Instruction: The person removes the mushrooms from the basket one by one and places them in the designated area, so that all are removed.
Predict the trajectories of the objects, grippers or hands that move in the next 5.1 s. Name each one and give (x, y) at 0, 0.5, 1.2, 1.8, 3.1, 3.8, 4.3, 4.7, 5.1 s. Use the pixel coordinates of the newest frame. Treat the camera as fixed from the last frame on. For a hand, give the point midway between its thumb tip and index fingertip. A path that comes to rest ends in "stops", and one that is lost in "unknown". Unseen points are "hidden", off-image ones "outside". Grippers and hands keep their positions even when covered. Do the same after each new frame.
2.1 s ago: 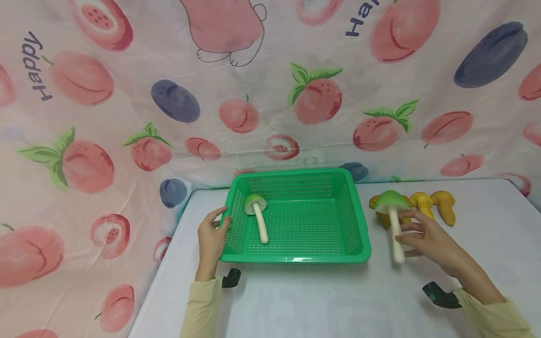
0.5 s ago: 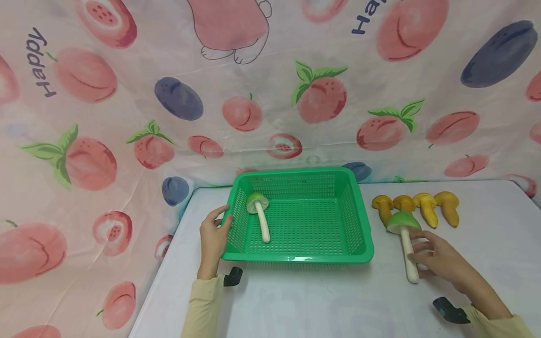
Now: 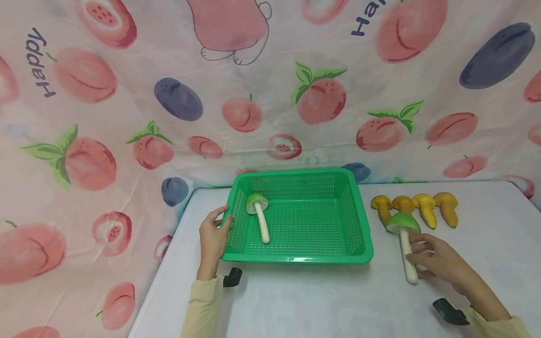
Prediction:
right hand: (407, 247) (412, 247) (397, 233) (378, 224) (332, 204) (309, 202) (297, 204) (290, 206) (281, 208)

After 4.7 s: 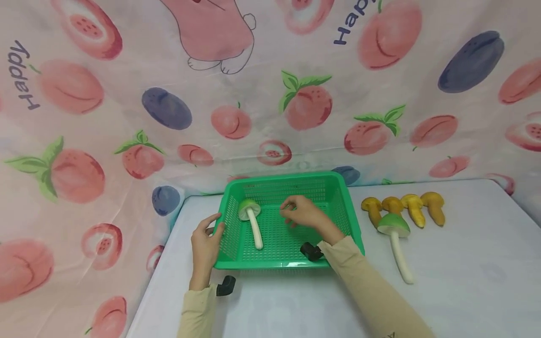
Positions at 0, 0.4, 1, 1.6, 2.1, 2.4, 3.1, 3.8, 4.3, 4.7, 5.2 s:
green-capped mushroom with long white stem: (254, 222) (254, 222) (254, 222) (254, 222) (253, 220) (253, 220) (251, 217) (259, 212) (267, 208) (280, 204) (297, 203)
right hand: (282, 211) (273, 213) (261, 215) (255, 219) (255, 220) (255, 220) (252, 216) (260, 213) (268, 209) (281, 204) (299, 202)

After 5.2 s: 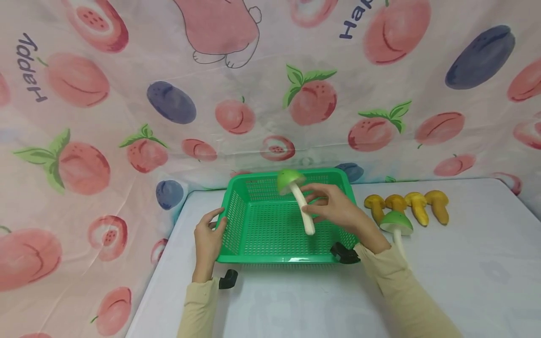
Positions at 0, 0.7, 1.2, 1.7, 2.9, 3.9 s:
green-capped mushroom with long white stem: (300, 199) (326, 202) (346, 202) (360, 202) (409, 207) (441, 226)
right hand: (302, 198) (327, 203) (348, 204) (363, 204) (411, 211) (445, 226)

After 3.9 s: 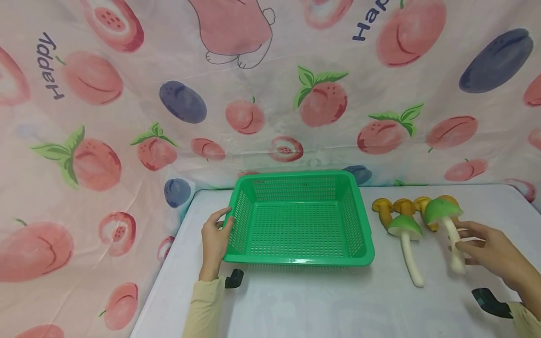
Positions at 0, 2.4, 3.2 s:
green-capped mushroom with long white stem: (451, 231) (455, 247) (455, 247)

